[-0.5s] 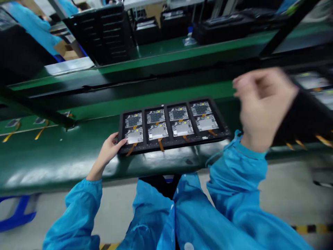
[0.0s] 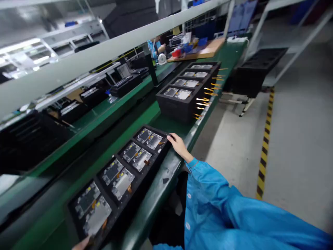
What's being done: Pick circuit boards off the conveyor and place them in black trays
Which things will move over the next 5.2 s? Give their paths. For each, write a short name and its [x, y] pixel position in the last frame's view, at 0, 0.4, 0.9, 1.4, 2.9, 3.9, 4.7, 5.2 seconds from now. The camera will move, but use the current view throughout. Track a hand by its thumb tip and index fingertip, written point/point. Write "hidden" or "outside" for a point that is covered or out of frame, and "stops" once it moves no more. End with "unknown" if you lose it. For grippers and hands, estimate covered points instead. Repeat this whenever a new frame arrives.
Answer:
black foam tray: [121, 177] [151, 126] [189, 61] [200, 69] [201, 71] [191, 78] hidden hidden
right hand: [168, 136]/[167, 137] [175, 134]/[172, 134] [176, 137]/[175, 139] [176, 138]/[174, 138] [176, 137]/[173, 139] [172, 138]/[173, 139] [167, 143]/[172, 140] [167, 145]/[171, 139]

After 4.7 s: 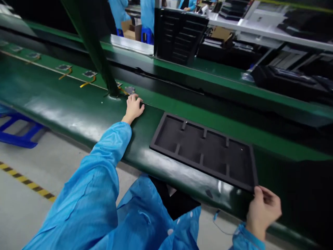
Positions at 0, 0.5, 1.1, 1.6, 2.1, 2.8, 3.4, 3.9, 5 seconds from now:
circuit board with orange ribbon: [130, 90] [130, 90] [139, 92] [143, 90] [200, 103] [258, 89] [256, 94] [256, 96] [223, 141]
left hand: [144, 104]/[143, 101] [135, 89]/[133, 93] [145, 95]/[136, 89] [149, 95]/[140, 85] [194, 102]/[184, 85] [238, 90]/[227, 69] [243, 96]/[234, 74] [240, 101]/[230, 96] [216, 141]/[216, 139]
right hand: [255, 183]/[257, 188] [253, 184]/[260, 186] [251, 183]/[258, 185] [241, 179]/[246, 179] [231, 153]/[226, 151] [254, 101]/[253, 100] [244, 103]/[239, 106] [254, 103]/[245, 108] outside

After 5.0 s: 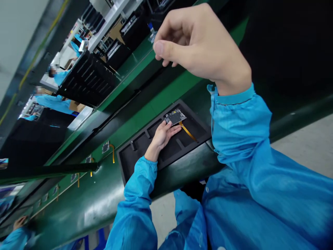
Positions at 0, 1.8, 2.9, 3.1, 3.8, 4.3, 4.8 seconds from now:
circuit board with orange ribbon: [106, 147] [110, 140] [139, 96] [140, 95] [134, 98] [132, 100] [146, 107]
left hand: [172, 122]/[172, 119] [108, 140]/[101, 139] [114, 119]/[109, 116] [115, 116]/[112, 117] [109, 120]/[116, 116] [111, 118]/[117, 114] [140, 115]/[137, 112]

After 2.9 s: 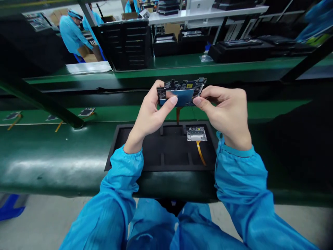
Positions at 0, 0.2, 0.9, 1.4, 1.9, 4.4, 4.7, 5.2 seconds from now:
circuit board with orange ribbon: [181, 93] [184, 93] [182, 92] [181, 93] [190, 107] [201, 151] stops
circuit board with orange ribbon: [87, 112] [87, 112] [87, 112] [87, 112] [87, 112] hidden [118, 97] [195, 90]
left hand: [174, 98]/[162, 91] [175, 96]/[164, 94] [181, 97]/[173, 96] [179, 96]/[170, 95] [195, 112]/[184, 106] unknown
right hand: [188, 97]/[196, 106] [189, 96]/[196, 104] [190, 93]/[199, 100] [185, 99]/[197, 104] [212, 86]/[219, 93] unknown

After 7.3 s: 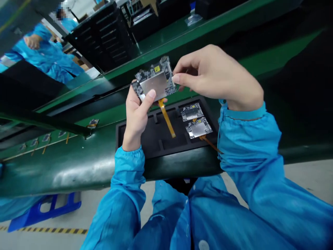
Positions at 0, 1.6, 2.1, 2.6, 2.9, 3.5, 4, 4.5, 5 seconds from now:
circuit board with orange ribbon: [155, 83] [169, 120] stops
circuit board with orange ribbon: [93, 124] [93, 124] [96, 123] [100, 108] [104, 93] [102, 52] [127, 67] [126, 74] [122, 76]
left hand: [156, 89]/[147, 83] [142, 118]/[141, 116] [106, 120]/[98, 121] unknown

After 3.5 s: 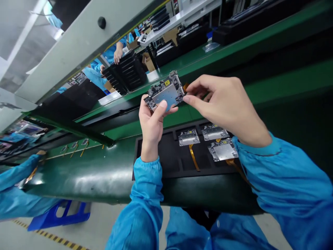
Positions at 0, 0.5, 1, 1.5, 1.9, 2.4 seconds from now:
circuit board with orange ribbon: [164, 94] [171, 99] [171, 105] [165, 104] [164, 104] [170, 105]
left hand: [166, 103]/[157, 99] [169, 107]/[154, 98] [170, 105]/[164, 96] [164, 104]/[158, 90] [163, 106]/[161, 94] [166, 104]/[161, 99]
right hand: [184, 98]/[183, 98] [182, 98]/[184, 101] [183, 101]/[191, 108] [174, 103]/[184, 106] [173, 108]/[184, 109] [180, 106]/[188, 110]

